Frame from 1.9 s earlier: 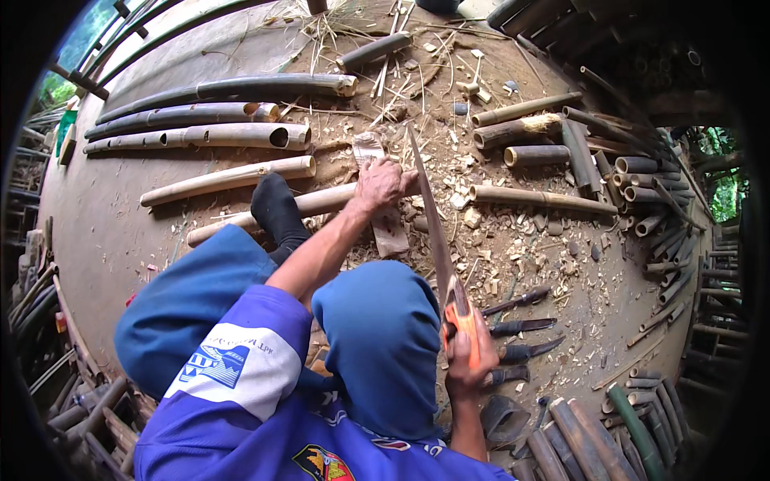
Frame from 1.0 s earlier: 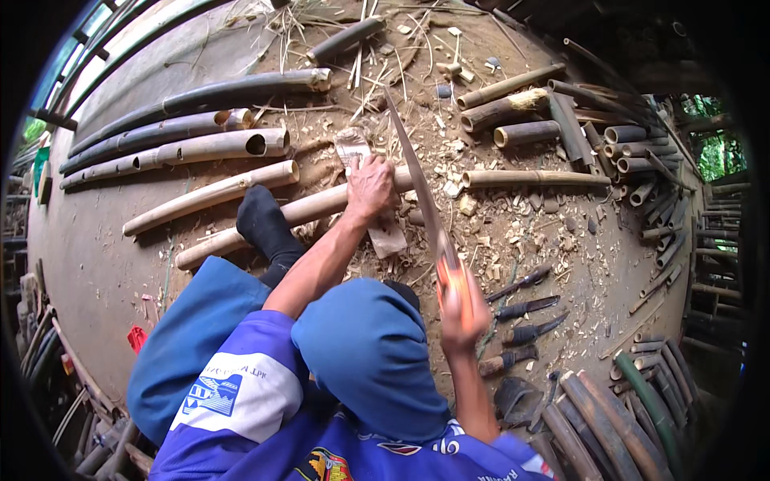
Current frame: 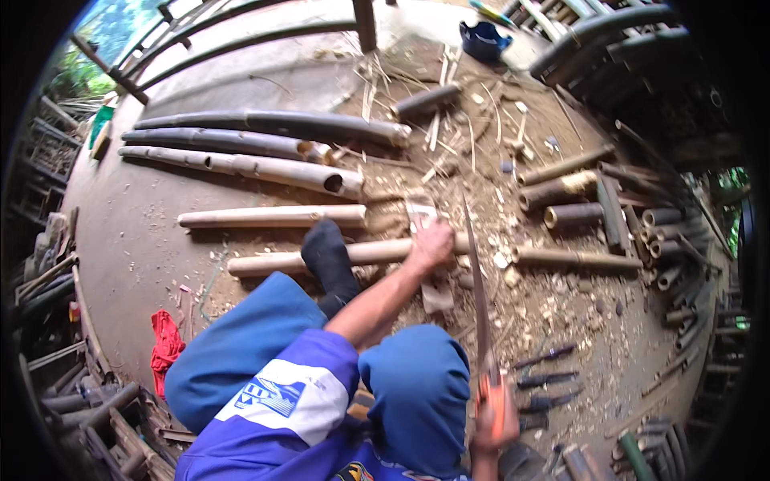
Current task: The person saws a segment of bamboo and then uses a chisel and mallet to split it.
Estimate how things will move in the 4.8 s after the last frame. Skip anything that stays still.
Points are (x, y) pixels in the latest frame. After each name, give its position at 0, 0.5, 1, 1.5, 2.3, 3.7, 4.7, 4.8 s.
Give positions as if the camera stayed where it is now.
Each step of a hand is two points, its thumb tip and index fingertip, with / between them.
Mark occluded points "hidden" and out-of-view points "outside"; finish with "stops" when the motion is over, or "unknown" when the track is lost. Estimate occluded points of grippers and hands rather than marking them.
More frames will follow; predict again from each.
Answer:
hand saw with orange handle: (484, 331) (482, 323) (524, 273) (609, 339) (589, 337) stops
pale bamboo segment: (353, 255) (353, 256) (354, 251) (382, 266) (356, 257) (435, 268) (453, 263) (453, 263)
flat wooden block: (430, 255) (430, 255) (430, 255) (430, 255) (430, 255) (423, 235) (453, 235) (453, 235)
dark metal chisel: (544, 357) (544, 357) (544, 357) (544, 357) hidden hidden (524, 349) (530, 348)
left hand: (449, 249)/(448, 245) (449, 246)/(448, 245) (459, 256)/(451, 226) (320, 146)/(319, 126) (354, 245)/(354, 252) (436, 307)/(429, 295) (472, 225)/(465, 198) (513, 252)/(508, 214)
right hand: (491, 384)/(493, 361) (494, 375)/(494, 359) (546, 366)/(555, 334) (577, 330)/(602, 320) (426, 289)/(456, 272) (472, 250)/(459, 220) (519, 339)/(516, 343) (519, 340)/(515, 343)

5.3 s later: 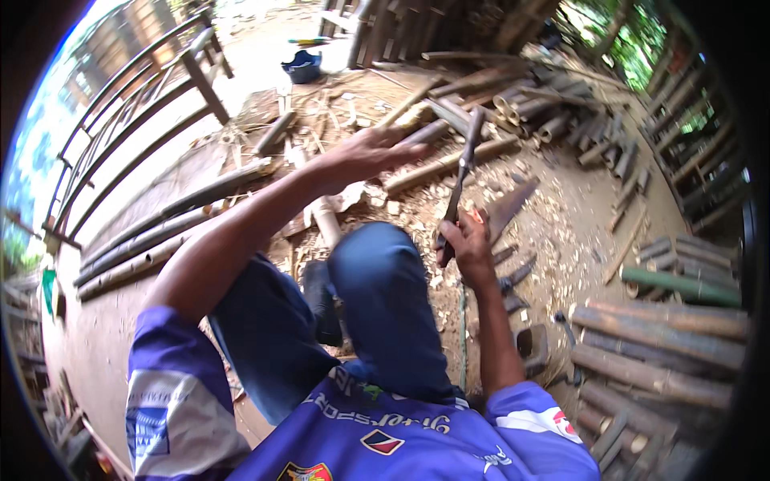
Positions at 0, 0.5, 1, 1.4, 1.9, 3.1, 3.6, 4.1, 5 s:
dark metal chisel: (462, 174) (294, 123) (285, 157) (290, 188) (301, 199) (322, 156) (317, 159) (317, 163) (307, 167)
thick frayed bamboo mallet: (409, 120) (409, 120) (409, 134) (424, 136) (436, 140) (408, 108) (410, 115) (409, 114) (373, 27)
left hand: (414, 147)/(404, 146) (295, 100)/(301, 106) (275, 144)/(276, 150) (303, 169)/(297, 181) (326, 185)/(316, 193) (340, 144)/(339, 154) (340, 144)/(337, 160) (341, 150)/(337, 163) (326, 149)/(322, 163)
right hand: (442, 223)/(440, 230) (380, 124)/(387, 117) (373, 164)/(377, 151) (407, 133)/(410, 136) (455, 148)/(441, 160) (374, 143)/(376, 134) (378, 145)/(384, 147) (376, 149)/(385, 148) (316, 28)/(319, 5)

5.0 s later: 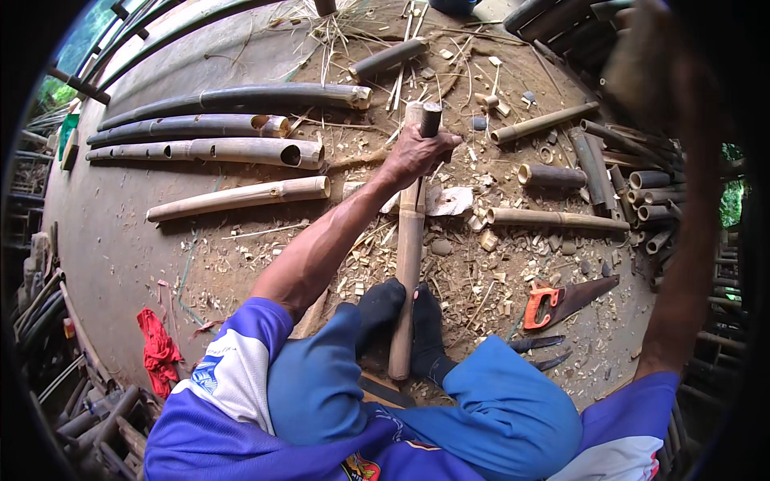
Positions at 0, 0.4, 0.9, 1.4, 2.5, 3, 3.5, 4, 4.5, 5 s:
dark metal chisel: (425, 150) (420, 149) (422, 151) (420, 157) (453, 146) (471, 174) (470, 175) (454, 167) stops
thick frayed bamboo mallet: (644, 66) (665, 85) (658, 99) (596, 138) (580, 223) (570, 239) (568, 239) (574, 160) (570, 175) (639, 172)
left hand: (460, 138)/(444, 151) (454, 138)/(444, 149) (457, 141)/(443, 153) (451, 138)/(433, 148) (494, 139)/(476, 141) (511, 179)/(489, 186) (509, 183)/(490, 187) (486, 165)/(469, 173) (493, 169)/(479, 177) (473, 171)/(465, 172)

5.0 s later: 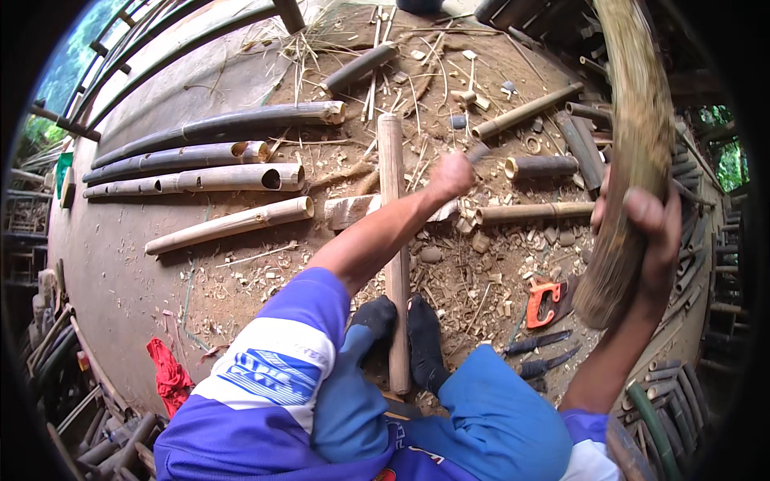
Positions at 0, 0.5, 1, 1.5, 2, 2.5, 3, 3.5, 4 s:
dark metal chisel: (451, 176) (437, 113) (441, 113) (426, 110) (445, 159) (319, 159) (336, 244) (325, 261) (325, 261)
thick frayed bamboo mallet: (635, 162) (596, 201) (613, 158) (523, 117) (557, 176) (498, 208) (501, 191) stops
left hand: (470, 174)/(462, 176) (482, 109)/(471, 118) (497, 119)/(484, 128) (479, 119)/(471, 126) (481, 168)/(466, 166) (352, 157)/(351, 162) (359, 245)/(352, 231) (400, 191)/(400, 194) (410, 200)/(435, 227)
right hand: (638, 192)/(616, 163) (590, 234)/(591, 204) (600, 175)/(599, 157) (528, 159)/(535, 108) (544, 201)/(557, 179) (495, 234)/(520, 207) (401, 134)/(416, 140) (398, 120)/(407, 131) (422, 102)/(415, 124)

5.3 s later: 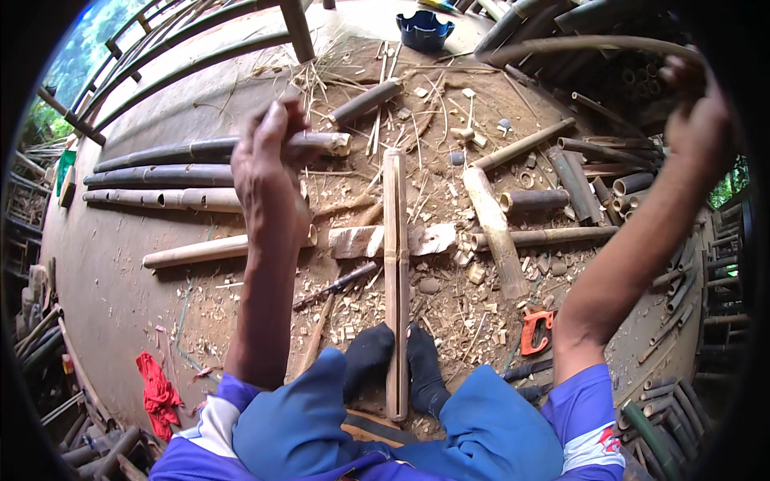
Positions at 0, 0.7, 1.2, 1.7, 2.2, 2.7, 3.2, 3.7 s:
dark metal chisel: (337, 286) (339, 285) (334, 217) (448, 207) (459, 226) (451, 232) (429, 268) (338, 228)
thick frayed bamboo mallet: (496, 231) (496, 232) (509, 222) (533, 244) (543, 250) (566, 231) (487, 230) (505, 220)
thin bamboo strip: (596, 43) (458, 124) stops
left hand: (270, 114)/(290, 105) (364, 289)/(359, 269) (327, 180)/(320, 184) (452, 180)/(453, 178) (486, 222)/(468, 228) (476, 232)/(455, 232) (438, 285)/(439, 283) (342, 184)/(353, 201)

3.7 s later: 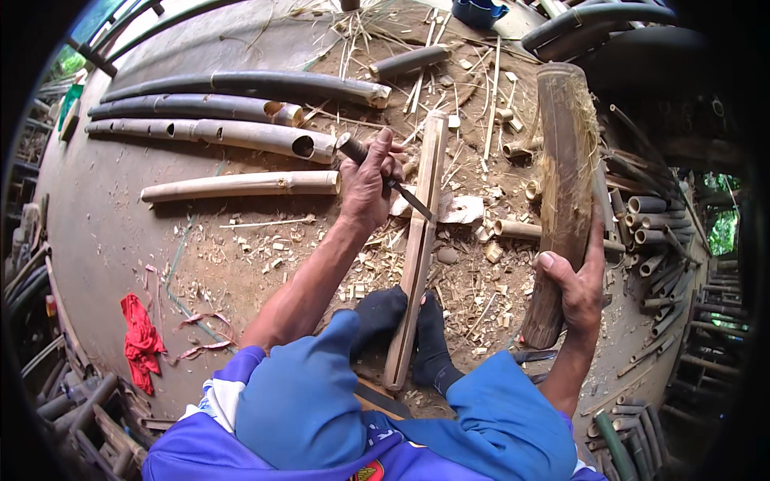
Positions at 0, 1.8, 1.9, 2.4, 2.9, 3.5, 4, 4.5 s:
dark metal chisel: (385, 176) (431, 292) (449, 224) (462, 190) (441, 251) (482, 207) (554, 281) (547, 275)
thick frayed bamboo mallet: (563, 204) (499, 168) (538, 168) (584, 187) (493, 201) (487, 260) stops
left hand: (384, 132)/(392, 152) (443, 310)/(450, 300) (471, 236)/(470, 222) (496, 198)/(482, 193) (465, 261)/(464, 257) (497, 188)/(491, 192) (467, 218)/(461, 203) (415, 221)/(414, 217)
right hand: (550, 259)/(586, 192) (508, 248)/(535, 151) (530, 247)/(572, 156) (563, 261)/(613, 184) (501, 259)/(535, 189) (475, 249)/(512, 211) (529, 273)/(551, 267) (489, 357)/(501, 353)

